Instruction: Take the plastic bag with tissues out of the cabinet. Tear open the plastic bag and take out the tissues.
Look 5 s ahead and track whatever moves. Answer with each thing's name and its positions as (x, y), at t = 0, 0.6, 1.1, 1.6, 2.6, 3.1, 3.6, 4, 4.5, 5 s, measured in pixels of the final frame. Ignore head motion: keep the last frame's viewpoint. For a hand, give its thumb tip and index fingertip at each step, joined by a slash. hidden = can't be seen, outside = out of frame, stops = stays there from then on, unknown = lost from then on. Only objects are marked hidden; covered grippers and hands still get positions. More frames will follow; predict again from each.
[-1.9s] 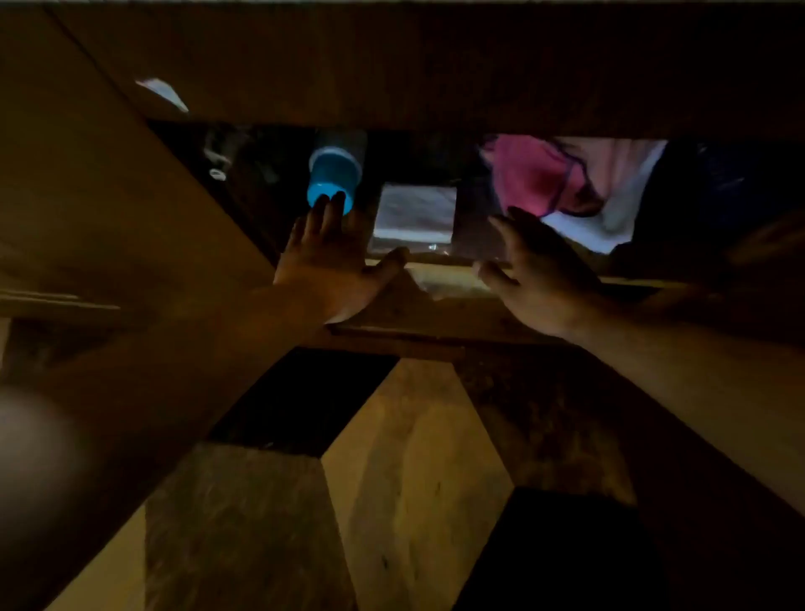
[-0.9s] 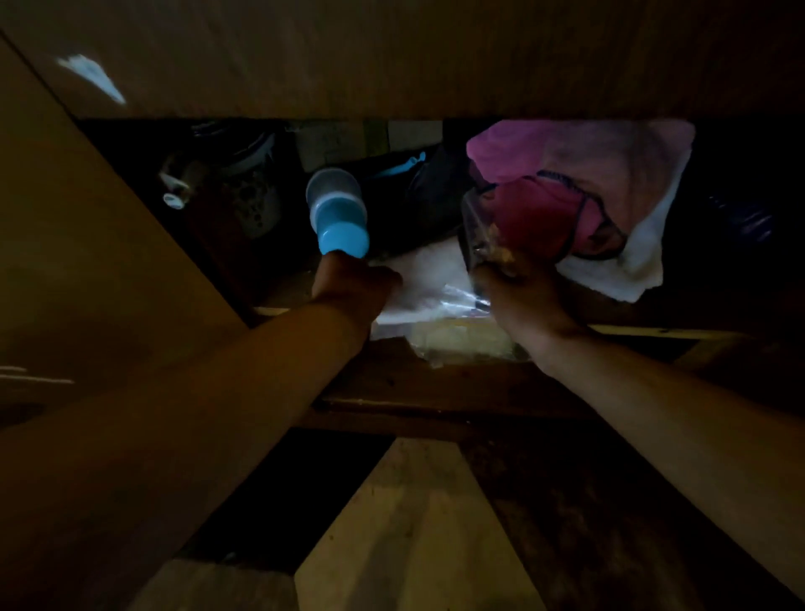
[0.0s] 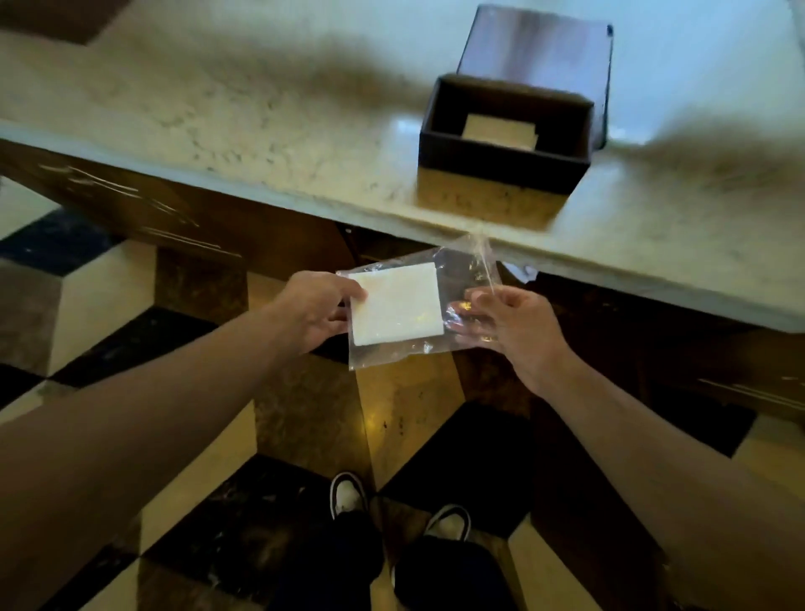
clear plastic zip bag: (419, 304) (396, 145) (370, 75) (374, 61) (373, 56) (376, 67) (379, 68) (372, 52) (383, 81) (375, 75)
stack of white tissues: (395, 304) (357, 152) (351, 81) (363, 53) (364, 51) (367, 54) (370, 41) (362, 19) (371, 53) (349, 44)
left hand: (367, 297)/(357, 282) (313, 152)/(311, 151) (342, 99)/(345, 118) (337, 58)/(342, 71) (363, 22)/(367, 34) (362, 23)/(351, 31) (334, 49)/(309, 41) (350, 22)/(340, 47) (353, 24)/(352, 54) (334, 39)/(351, 87)
right hand: (473, 292)/(468, 295) (472, 79)/(454, 94) outside/(371, 6) (372, 25)/(371, 26) (364, 27)/(370, 46) (372, 28)/(379, 50) (415, 24)/(429, 24) outside (390, 54)/(391, 22) outside

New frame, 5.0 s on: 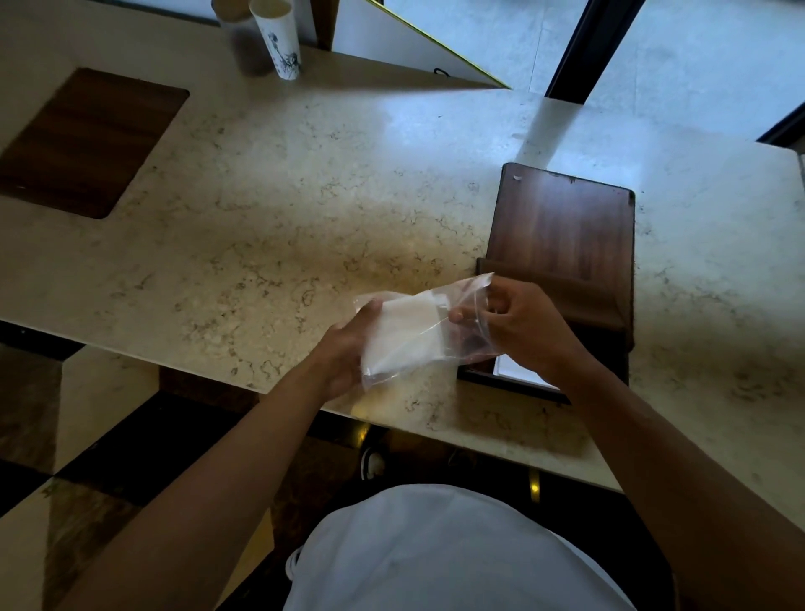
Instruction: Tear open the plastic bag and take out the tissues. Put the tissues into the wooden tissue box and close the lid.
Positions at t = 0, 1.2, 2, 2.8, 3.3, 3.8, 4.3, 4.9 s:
clear plastic zip bag: (424, 330) (432, 341) (375, 304) (391, 337) (424, 309) stops
stack of white tissues: (406, 334) (438, 339) (513, 294) (477, 324) (457, 355) (563, 351) (593, 340) (577, 338)
left hand: (385, 304)/(395, 322) (401, 333)/(408, 332) (356, 314)/(360, 315) (384, 366)/(392, 395) (403, 301)/(457, 339) (499, 342)/(499, 339) (507, 339)/(499, 342) (507, 341)/(496, 345)
right hand: (454, 316)/(455, 306) (459, 337)/(458, 337) (527, 305)/(533, 295) (492, 334)/(499, 325) (478, 353)/(477, 340) (547, 354)/(551, 341) (564, 353)/(567, 351) (562, 354)/(568, 357)

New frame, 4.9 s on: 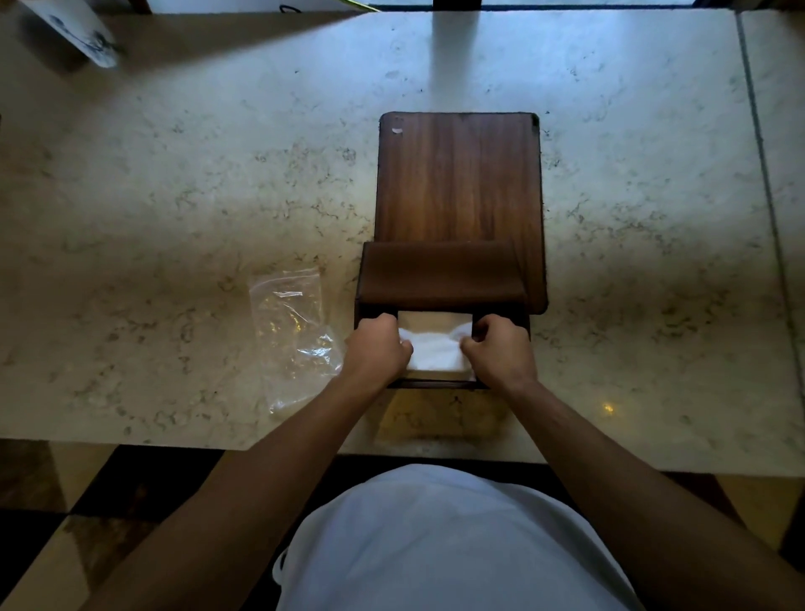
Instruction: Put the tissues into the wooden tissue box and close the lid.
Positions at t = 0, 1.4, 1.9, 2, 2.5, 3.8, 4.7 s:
stack of white tissues: (435, 346) (427, 378) (427, 378) (427, 378) hidden (441, 291) (442, 343)
wooden tissue box with hinged lid: (441, 328) (443, 330) (443, 348) (443, 346) (442, 344) (443, 301) (444, 340)
left hand: (402, 336)/(389, 345) (335, 242)/(346, 258) (343, 330)/(342, 325) (345, 335)/(345, 329) (352, 339)/(350, 335) (348, 275)/(342, 283) (360, 332)/(356, 324)
right hand: (465, 335)/(473, 337) (554, 260)/(544, 263) (543, 331)/(537, 335) (544, 333)/(537, 340) (542, 340)/(533, 357) (550, 270)/(539, 279) (528, 344)/(533, 323)

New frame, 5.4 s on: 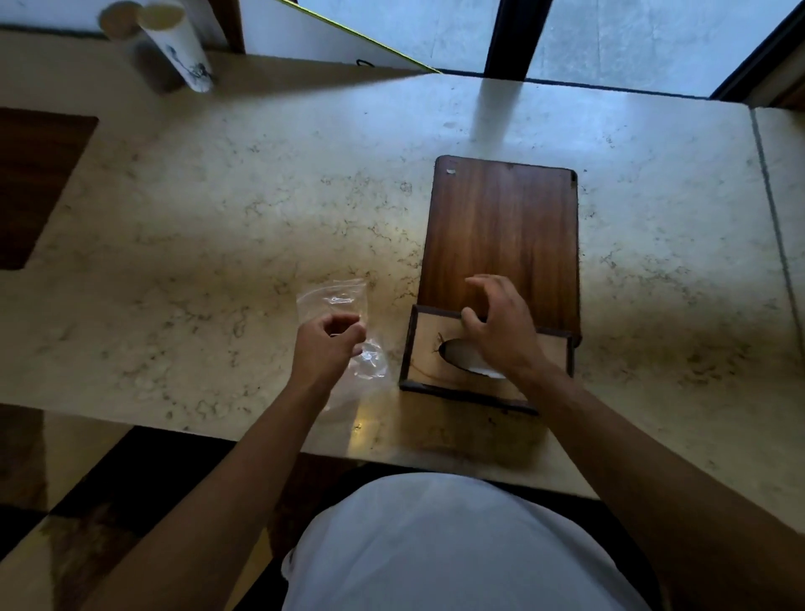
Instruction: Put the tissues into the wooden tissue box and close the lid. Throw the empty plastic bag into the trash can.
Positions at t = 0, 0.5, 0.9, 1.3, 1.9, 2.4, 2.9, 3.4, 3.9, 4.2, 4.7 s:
clear plastic zip bag: (342, 330) (321, 341) (312, 338) (297, 333) (557, 433) outside outside outside outside outside (635, 589)
left hand: (358, 327)/(356, 318) (302, 351)/(293, 351) (305, 344)/(309, 356) (296, 337)/(298, 338) (482, 364)/(492, 365) (705, 484)/(719, 494) outside outside outside (675, 600)/(684, 598) (615, 557)/(607, 553)
right hand: (465, 310)/(468, 279) (364, 316)/(368, 294) (358, 334)/(367, 334) (356, 320)/(358, 324) (580, 381)/(570, 384) outside outside outside outside outside (624, 591)/(622, 593)

